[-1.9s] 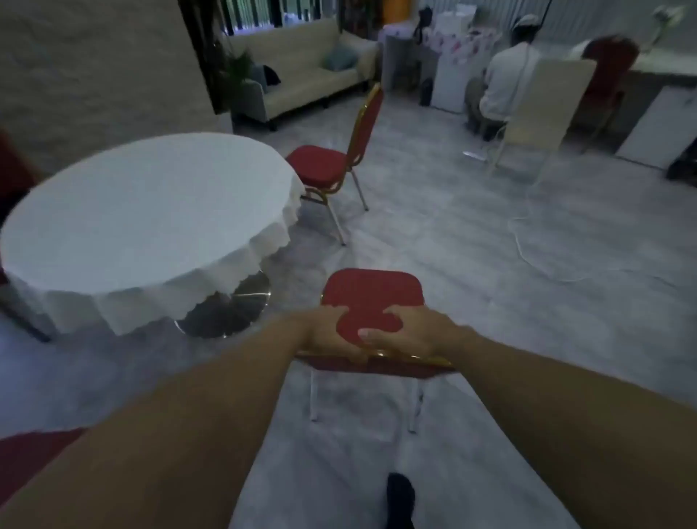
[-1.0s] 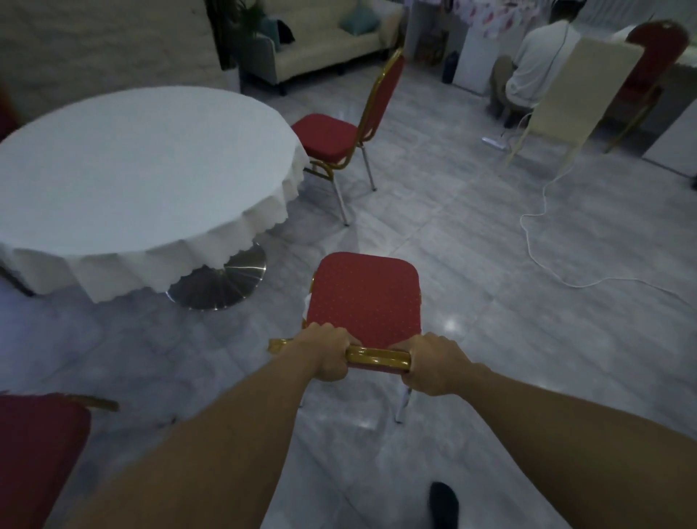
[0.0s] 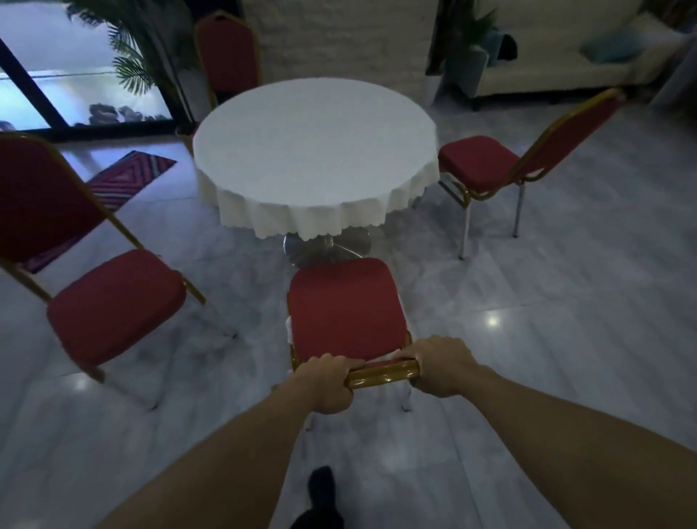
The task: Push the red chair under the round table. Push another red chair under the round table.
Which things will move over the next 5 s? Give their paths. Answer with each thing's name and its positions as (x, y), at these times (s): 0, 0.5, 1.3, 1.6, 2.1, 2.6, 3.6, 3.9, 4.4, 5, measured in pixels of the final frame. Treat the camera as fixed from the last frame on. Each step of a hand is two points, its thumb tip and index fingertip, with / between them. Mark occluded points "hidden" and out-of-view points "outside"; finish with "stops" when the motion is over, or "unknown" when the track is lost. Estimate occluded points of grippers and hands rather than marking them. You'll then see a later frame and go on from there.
red chair with gold frame: (348, 330) (339, 281) (369, 262) stops
red chair with gold frame: (501, 167) (501, 167) (501, 167) (501, 167) (501, 167) (501, 167) (501, 167) (502, 163) (496, 166) (485, 157)
left hand: (345, 389)/(366, 371) (326, 281)/(350, 276) (354, 236)/(345, 225) (420, 147)/(406, 142) (556, 111)/(533, 107) (615, 68)/(586, 70) (647, 73)/(608, 76) (610, 107)/(595, 105) (584, 113)/(582, 113) (584, 106)/(573, 104)
right hand: (411, 369)/(392, 366) (384, 274)/(371, 276) (364, 230)/(369, 228) (432, 147)/(443, 155) (559, 103)/(567, 114) (616, 61)/(621, 81) (648, 58)/(639, 61) (624, 90)/(610, 85) (607, 107)/(595, 111) (589, 92)/(585, 98)

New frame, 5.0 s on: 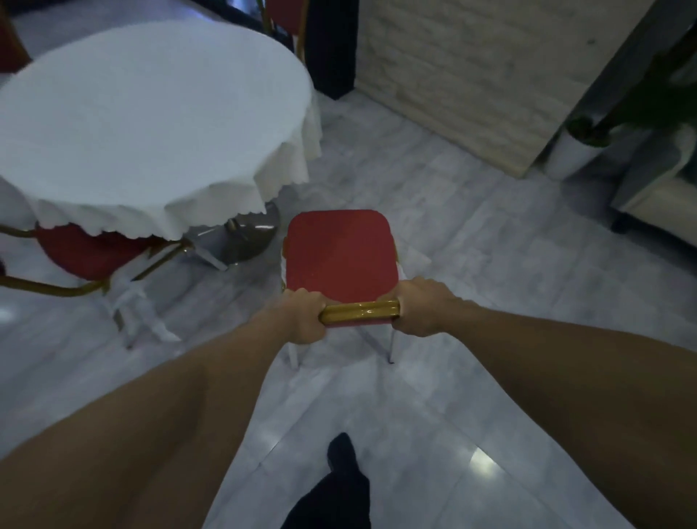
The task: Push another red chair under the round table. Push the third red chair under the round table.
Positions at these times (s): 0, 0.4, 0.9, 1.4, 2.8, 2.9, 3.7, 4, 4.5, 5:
red chair with gold frame: (342, 275) (327, 266) (338, 253) (310, 216) (343, 160) stops
left hand: (322, 325)/(350, 307) (344, 301)/(359, 285) (401, 267)/(412, 251) (345, 201)/(352, 188) outside/(378, 4) outside outside outside outside outside
right hand: (393, 316)/(375, 318) (411, 274)/(388, 279) (448, 223)/(422, 236) (387, 165)/(365, 177) outside/(395, 1) outside outside outside outside outside

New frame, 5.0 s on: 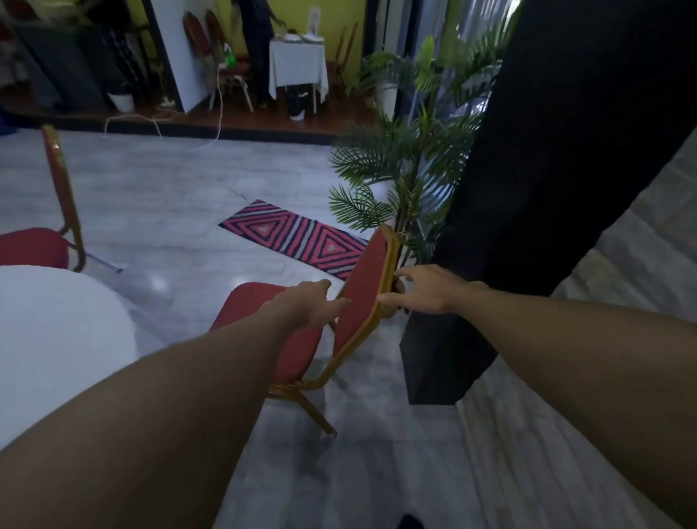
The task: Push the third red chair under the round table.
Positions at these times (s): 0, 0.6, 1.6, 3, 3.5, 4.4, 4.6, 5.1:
red chair with gold frame: (307, 338) (307, 317) (271, 327) (222, 350) (224, 362) (202, 387) (202, 386) (194, 368)
left hand: (352, 298)/(326, 280) (409, 279)/(373, 266) (349, 287)/(329, 271) (310, 248)/(273, 251) (304, 251)/(272, 249) (262, 284)/(232, 277) (270, 278)/(231, 279) (192, 211)/(174, 234)
right hand: (374, 298)/(394, 272) (408, 267)/(393, 232) (343, 250)/(339, 260) (277, 220)/(279, 222) (272, 223)/(273, 231) (233, 252)/(232, 260) (240, 251)/(235, 258) (190, 205)/(158, 219)

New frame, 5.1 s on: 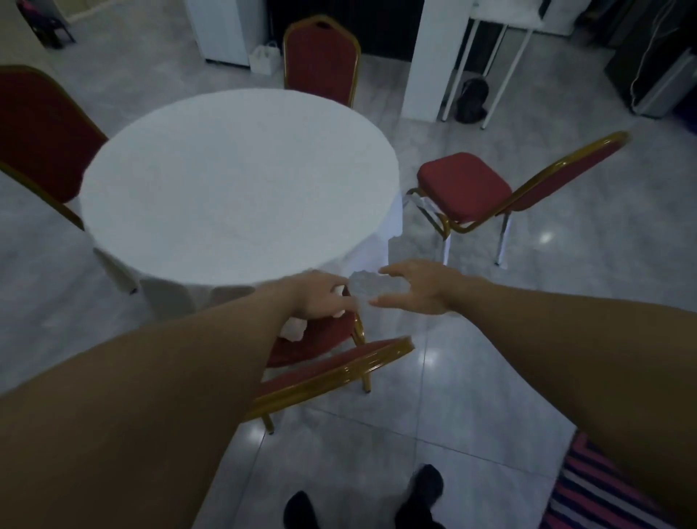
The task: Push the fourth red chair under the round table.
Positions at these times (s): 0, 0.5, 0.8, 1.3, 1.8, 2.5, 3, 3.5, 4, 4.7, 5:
red chair with gold frame: (486, 193) (486, 193) (486, 193) (486, 193) (481, 191) (462, 207) (453, 208) (441, 213) (431, 219) (427, 229) (411, 230)
left hand: (364, 304)/(350, 289) (508, 215)/(481, 195) (564, 179)/(535, 179) (615, 138)/(579, 129) (626, 142)/(589, 131) (585, 160)/(578, 161) (589, 157)/(574, 155) (602, 150)/(580, 148) (590, 145)/(566, 141) (574, 135)/(551, 132) (551, 131)/(529, 129)
right hand: (368, 300)/(378, 268) (515, 203)/(516, 207) (571, 171)/(566, 163) (628, 135)/(616, 135) (648, 139)/(633, 122) (602, 153)/(584, 149) (600, 146)/(589, 151) (596, 133)/(588, 141) (580, 126)/(569, 135) (555, 110)/(554, 121) (532, 110)/(532, 118)

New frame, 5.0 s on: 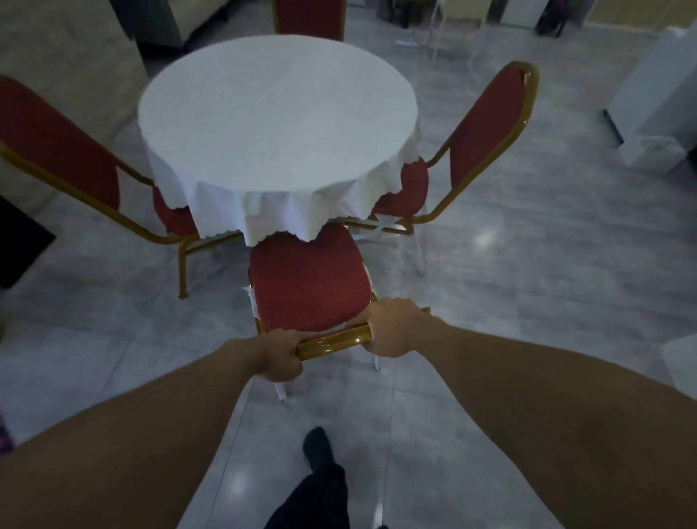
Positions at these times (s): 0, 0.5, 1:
red chair with gold frame: (314, 300) (302, 246) (298, 238)
left hand: (294, 364)/(328, 341) (275, 287)/(310, 269) (260, 279)/(293, 259)
right hand: (363, 338)/(348, 342) (340, 271)/(323, 271) (324, 266)/(308, 261)

